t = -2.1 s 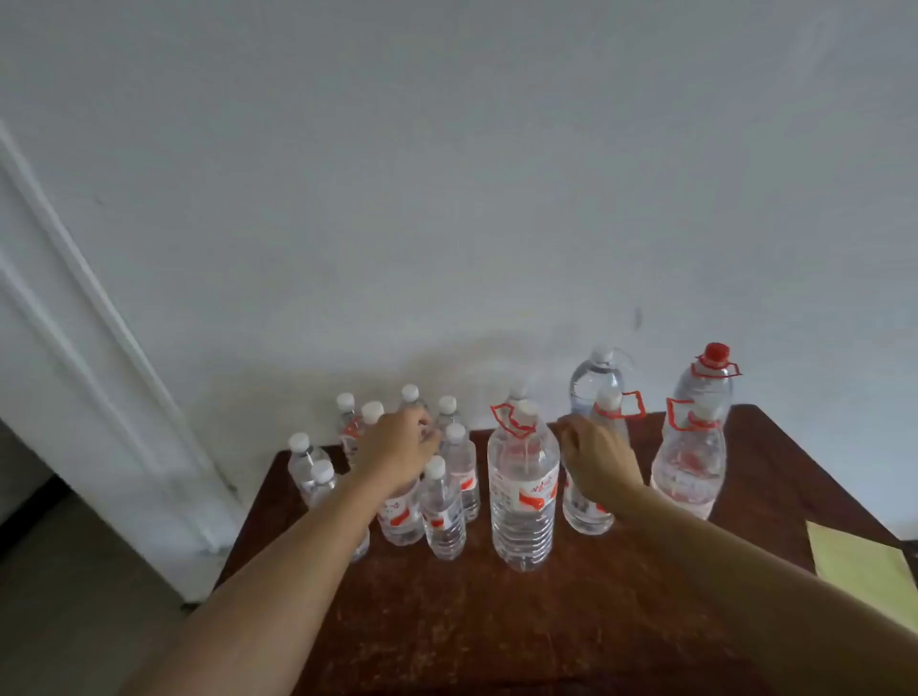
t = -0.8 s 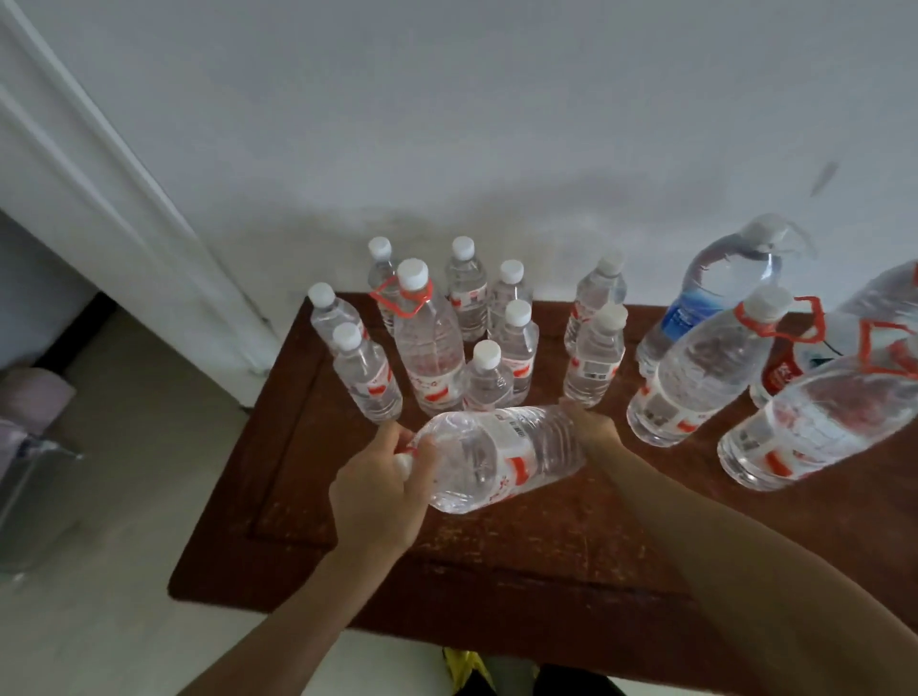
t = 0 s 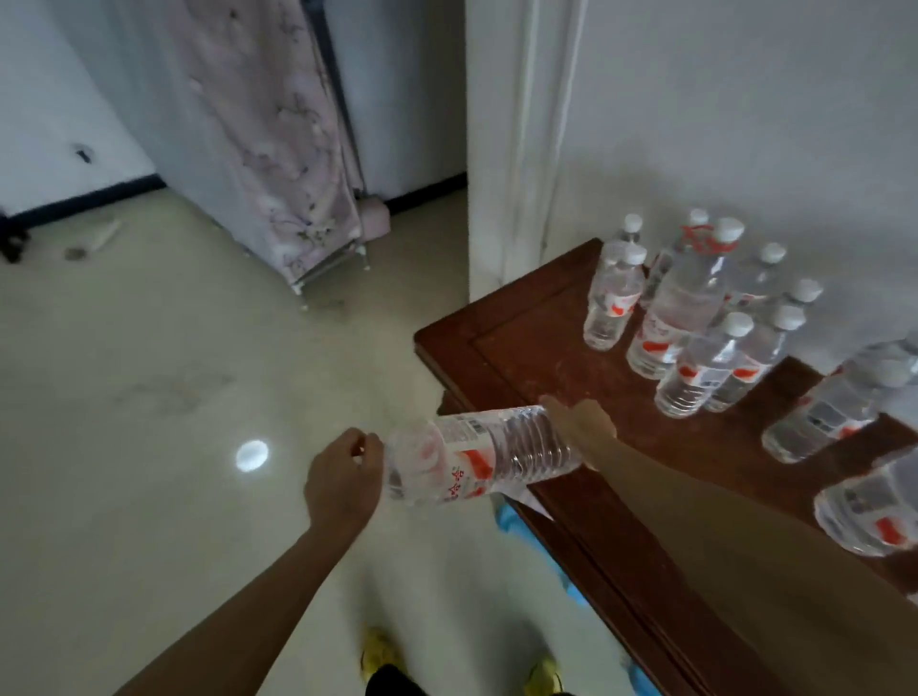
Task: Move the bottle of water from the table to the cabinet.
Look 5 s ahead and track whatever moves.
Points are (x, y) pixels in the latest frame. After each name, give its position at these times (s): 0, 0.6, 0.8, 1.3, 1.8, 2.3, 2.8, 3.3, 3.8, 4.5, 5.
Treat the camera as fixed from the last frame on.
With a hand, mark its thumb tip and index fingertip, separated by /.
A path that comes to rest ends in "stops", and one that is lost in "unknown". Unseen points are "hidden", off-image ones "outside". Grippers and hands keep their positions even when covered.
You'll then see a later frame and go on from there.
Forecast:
large water bottle with red handle: (473, 453) outside outside outside outside outside outside hidden hidden hidden outside
left hand: (367, 436)/(377, 455) outside outside outside outside outside unknown
right hand: (544, 394)/(570, 417) (7, 498)/(72, 500) outside outside outside outside outside outside unknown

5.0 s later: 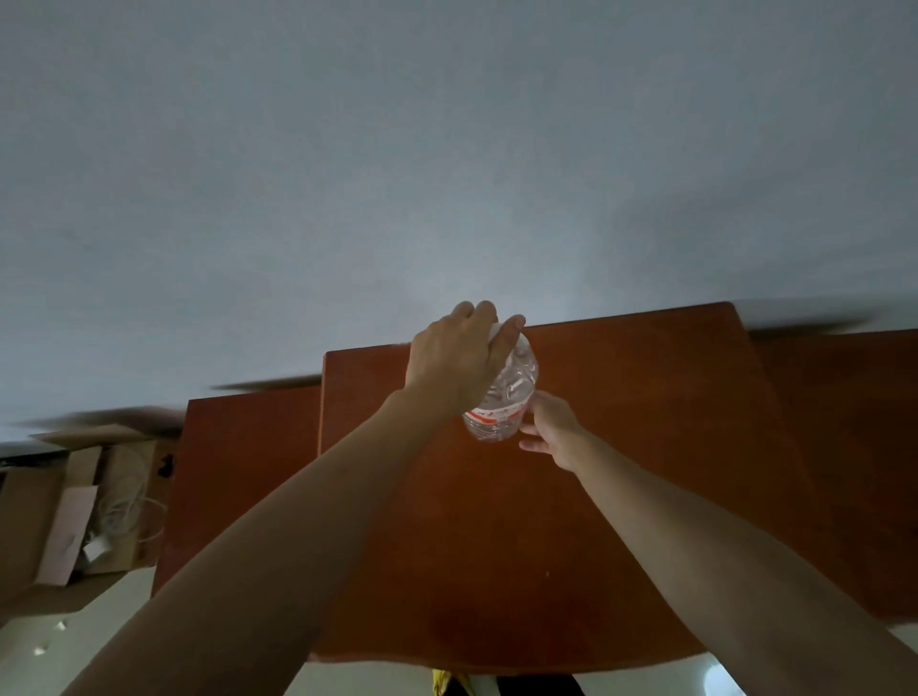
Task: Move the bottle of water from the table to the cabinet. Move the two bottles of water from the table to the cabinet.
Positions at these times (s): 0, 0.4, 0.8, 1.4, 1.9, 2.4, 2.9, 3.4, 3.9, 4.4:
left hand: (515, 314)/(488, 325) (338, 417)/(330, 412) outside outside unknown
right hand: (522, 399)/(514, 396) (486, 460)/(493, 474) (150, 661)/(180, 609) outside unknown

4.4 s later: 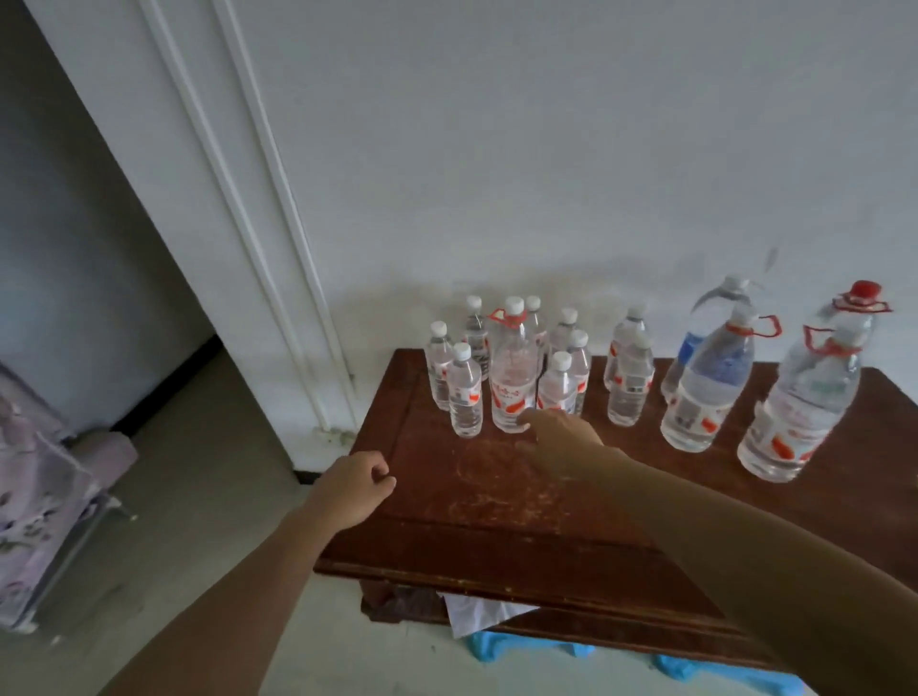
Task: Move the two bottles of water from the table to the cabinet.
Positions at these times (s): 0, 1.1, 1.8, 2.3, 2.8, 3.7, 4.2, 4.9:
small water bottle with white cap: (440, 367) (433, 361) (350, 420) outside hidden hidden hidden hidden
small water bottle with white cap: (465, 392) (465, 390) (451, 396) (229, 543) outside hidden hidden hidden
left hand: (393, 477)/(386, 477) (447, 328)/(438, 326) (343, 382)/(327, 385) outside unknown
right hand: (517, 439)/(517, 416) (459, 365)/(477, 361) (430, 377)/(446, 370) (170, 525)/(189, 510) outside unknown

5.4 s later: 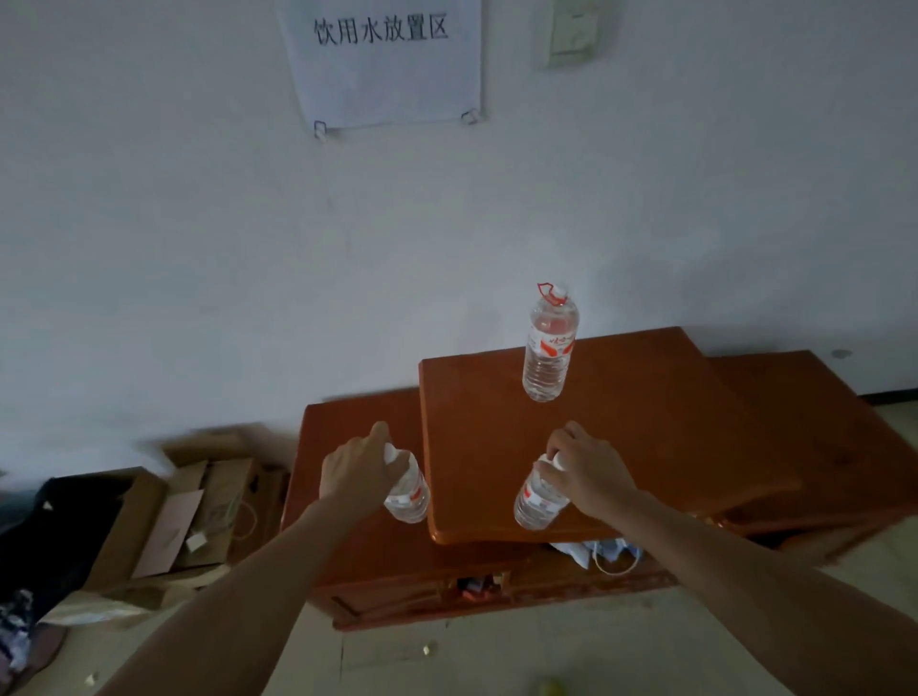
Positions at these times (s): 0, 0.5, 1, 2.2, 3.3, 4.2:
small water bottle with white cap: (404, 488) (432, 380) (448, 366) (455, 357) stops
small water bottle with white cap: (542, 494) (493, 362) (493, 356) (507, 340) stops
left hand: (404, 446)/(385, 445) (428, 343)/(415, 345) (449, 328)/(439, 328) (213, 562)/(197, 564) unknown
right hand: (538, 462)/(552, 459) (489, 333)/(496, 329) (487, 322)/(492, 319) (274, 445)/(263, 441) unknown

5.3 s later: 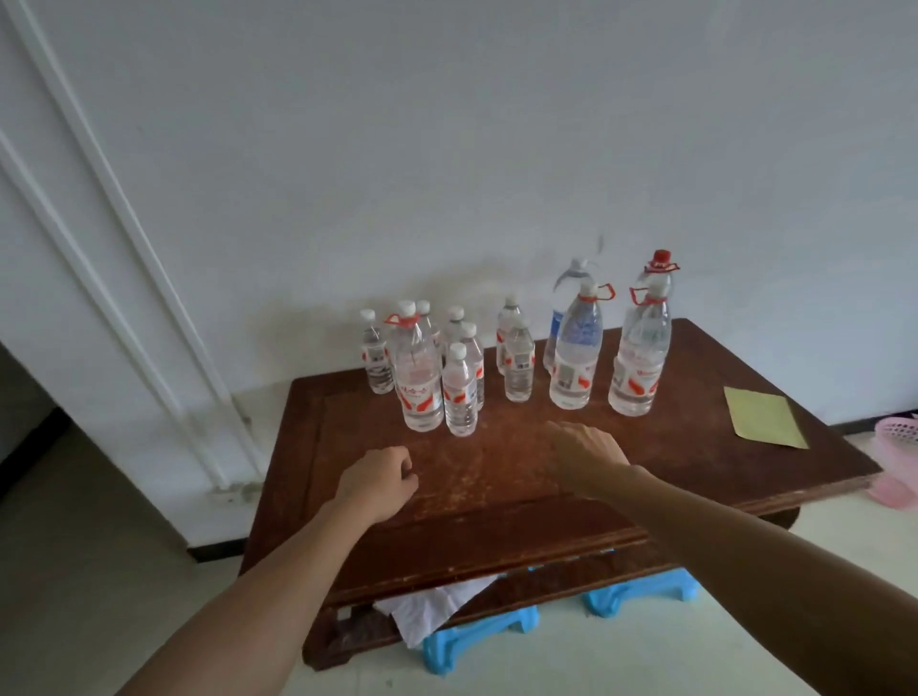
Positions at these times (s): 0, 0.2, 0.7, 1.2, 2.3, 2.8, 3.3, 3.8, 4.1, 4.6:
small water bottle with white cap: (459, 390) (459, 390) (463, 397) (455, 405) outside hidden hidden hidden hidden hidden
small water bottle with white cap: (518, 360) (518, 360) (517, 364) (514, 372) outside hidden hidden hidden hidden hidden
left hand: (416, 473)/(409, 471) (441, 402)/(433, 397) (473, 343)/(465, 339) (460, 353)/(445, 355) unknown
right hand: (543, 451)/(547, 445) (548, 399)/(547, 394) (512, 323)/(513, 307) (502, 328)/(510, 326) outside unknown

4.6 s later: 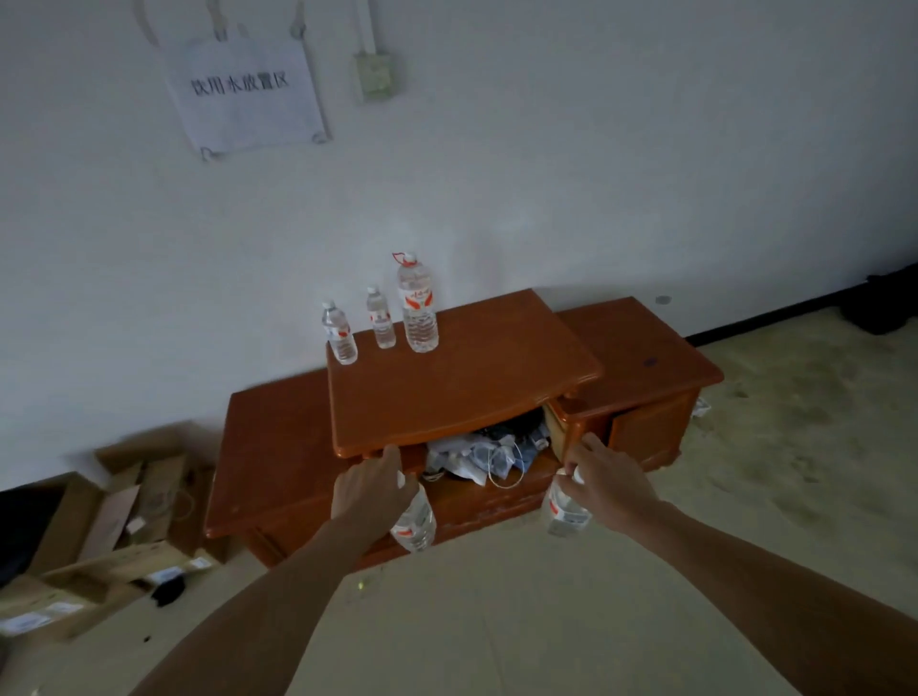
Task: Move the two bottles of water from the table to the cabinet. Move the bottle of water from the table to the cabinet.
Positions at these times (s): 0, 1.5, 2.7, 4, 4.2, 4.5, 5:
small water bottle with white cap: (412, 517) (338, 326) hidden hidden hidden hidden hidden
small water bottle with white cap: (568, 504) (370, 313) hidden hidden hidden hidden hidden
left hand: (414, 467)/(394, 467) (338, 314)/(333, 315) (240, 444)/(223, 458) unknown
right hand: (559, 476)/(574, 474) (370, 304)/(373, 304) (246, 379)/(234, 382) unknown

